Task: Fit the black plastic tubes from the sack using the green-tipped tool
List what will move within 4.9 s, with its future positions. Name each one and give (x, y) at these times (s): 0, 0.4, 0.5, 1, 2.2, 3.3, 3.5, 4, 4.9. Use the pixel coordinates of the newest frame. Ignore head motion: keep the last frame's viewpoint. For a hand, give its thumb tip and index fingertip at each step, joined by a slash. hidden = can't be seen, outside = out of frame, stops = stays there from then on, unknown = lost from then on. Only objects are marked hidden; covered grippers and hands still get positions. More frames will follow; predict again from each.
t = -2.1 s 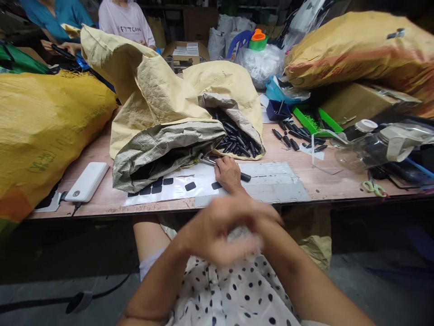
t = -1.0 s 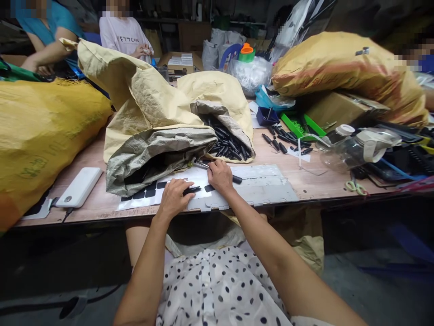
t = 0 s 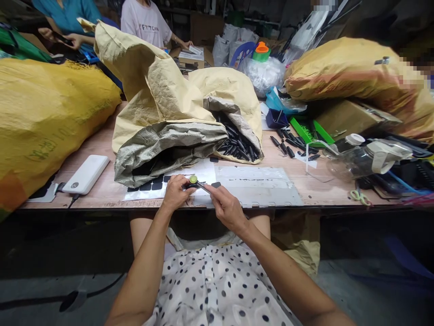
green-tipped hammer with black handle: (214, 195) (219, 195) (220, 196) (223, 169) (221, 168) (222, 169) (221, 176) (213, 193) (220, 170)
left hand: (193, 188)/(193, 187) (193, 187)/(194, 185) (192, 187)/(194, 185) (193, 187)/(194, 184) (175, 158)/(169, 157) (192, 185)/(193, 180) stops
right hand: (213, 196)/(201, 185) (217, 196)/(206, 186) (218, 196)/(207, 186) (218, 165)/(213, 160) (216, 166)/(214, 166) (216, 166)/(213, 161) (216, 174)/(210, 165) (211, 193)/(201, 184) (215, 165)/(212, 161)

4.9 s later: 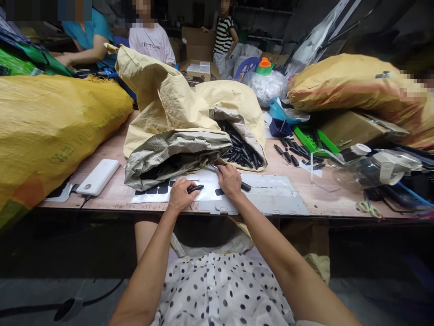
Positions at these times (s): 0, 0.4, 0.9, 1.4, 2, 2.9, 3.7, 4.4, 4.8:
green-tipped hammer with black handle: (224, 177) (224, 175) (224, 175) (223, 175) (223, 175) (222, 186) (221, 199) (224, 177) (223, 177)
black plastic tube: (195, 188) (203, 212) (214, 237) hidden hidden hidden hidden hidden hidden
black plastic tube: hidden hidden hidden hidden hidden (193, 190) (192, 190) (193, 191) (205, 217)
left hand: (196, 190)/(196, 188) (204, 213)/(205, 211) (211, 239)/(214, 236) (197, 196)/(199, 199) (175, 162)/(170, 161) (194, 192)/(194, 189) (193, 192)/(195, 188) (194, 193)/(195, 189) (207, 221)/(209, 216)
right hand: (219, 171)/(216, 167) (217, 172)/(216, 171) (217, 171)/(216, 170) (216, 172)/(215, 171) (216, 172)/(215, 171) (217, 184)/(210, 177) (216, 197)/(208, 187) (216, 172)/(214, 171) (214, 173)/(214, 172)

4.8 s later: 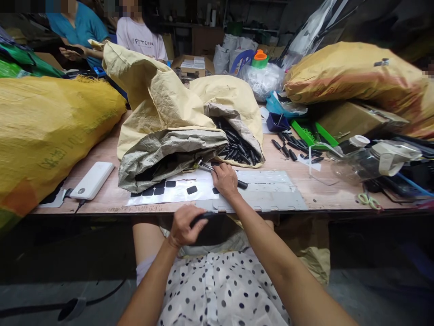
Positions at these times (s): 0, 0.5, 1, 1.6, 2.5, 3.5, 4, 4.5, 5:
green-tipped hammer with black handle: (221, 175) (220, 175) (220, 174) (220, 174) (220, 174) (222, 175) (213, 195) (219, 199) (223, 174)
left hand: (205, 221)/(208, 215) (203, 228)/(205, 219) (164, 179)/(167, 182) (150, 177)/(144, 176) (154, 174)/(147, 177) (191, 191)/(192, 177) (193, 191)/(188, 172) (193, 192)/(189, 173) (195, 192)/(197, 185)
right hand: (212, 171)/(212, 171) (212, 171)/(211, 171) (213, 171)/(211, 171) (212, 172)/(211, 170) (211, 171)/(210, 170) (213, 172)/(210, 170) (210, 197)/(200, 186) (215, 198)/(205, 188) (216, 169)/(211, 164)

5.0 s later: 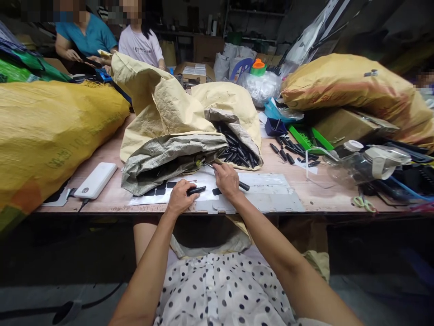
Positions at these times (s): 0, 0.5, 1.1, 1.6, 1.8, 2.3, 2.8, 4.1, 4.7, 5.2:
green-tipped hammer with black handle: (223, 176) (220, 175) (221, 174) (220, 174) (220, 175) (220, 175) (220, 174) (225, 198) (226, 178) (226, 177)
black plastic tube: (196, 190) (211, 231) hidden hidden hidden hidden hidden hidden hidden hidden
black plastic tube: hidden hidden hidden hidden hidden (201, 178) (197, 187) (197, 187) (198, 188) (221, 238)
beige sack with grey folded rim: (166, 121) (166, 121) (166, 121) (163, 112) (165, 116) stops
left hand: (195, 193)/(197, 186) (209, 229)/(212, 229) (207, 211)/(203, 216) (173, 141)/(172, 140) (186, 146)/(179, 142) (191, 164)/(187, 159) (197, 190)/(198, 184) (198, 190)/(199, 188) (198, 191)/(199, 188) (222, 236)/(223, 233)
right hand: (216, 171)/(211, 166) (213, 171)/(213, 170) (213, 171)/(212, 170) (212, 172)/(212, 170) (212, 172)/(212, 171) (212, 172)/(212, 171) (213, 171)/(211, 170) (221, 195)/(212, 184) (221, 172)/(215, 166) (219, 173)/(214, 166)

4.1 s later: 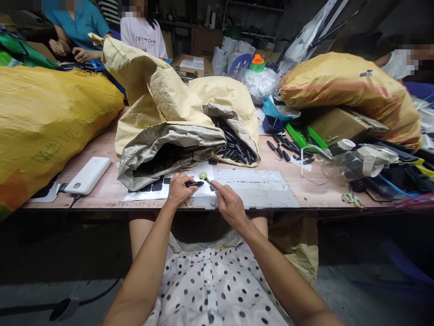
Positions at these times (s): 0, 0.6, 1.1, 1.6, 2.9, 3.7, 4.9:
green-tipped hammer with black handle: (222, 195) (223, 174) (222, 174) (222, 173) (222, 174) (213, 199) (219, 172)
black plastic tube: (194, 184) (194, 185) (217, 233) hidden hidden hidden hidden
left hand: (195, 187)/(195, 185) (195, 187)/(195, 185) (218, 232)/(219, 228) (203, 227)/(204, 222) (195, 189)/(195, 185) (195, 189)/(191, 189) (197, 190)/(195, 191)
right hand: (217, 192)/(209, 181) (217, 169)/(211, 163) (216, 170)/(211, 163) (215, 169)/(211, 163) (215, 169)/(212, 163) (210, 198)/(201, 187) (213, 169)/(208, 163)

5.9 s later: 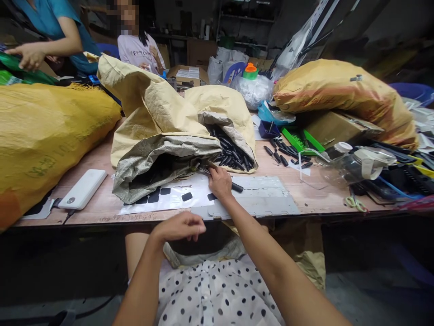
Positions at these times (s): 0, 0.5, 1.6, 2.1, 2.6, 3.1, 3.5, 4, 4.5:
green-tipped hammer with black handle: (218, 177) (217, 178) (217, 178) (217, 177) (217, 178) (218, 178) (226, 200) (226, 204) (226, 187)
left hand: (204, 227)/(200, 232) (163, 174)/(157, 171) (170, 169)/(165, 168) (170, 173)/(166, 170) (168, 175)/(165, 165) (196, 199)/(198, 195) stops
right hand: (210, 175)/(208, 172) (210, 175)/(208, 173) (209, 175)/(208, 173) (209, 175)/(208, 173) (210, 175)/(208, 173) (210, 174)/(207, 171) (219, 196)/(210, 186) (220, 202)/(209, 191) (218, 185)/(211, 176)

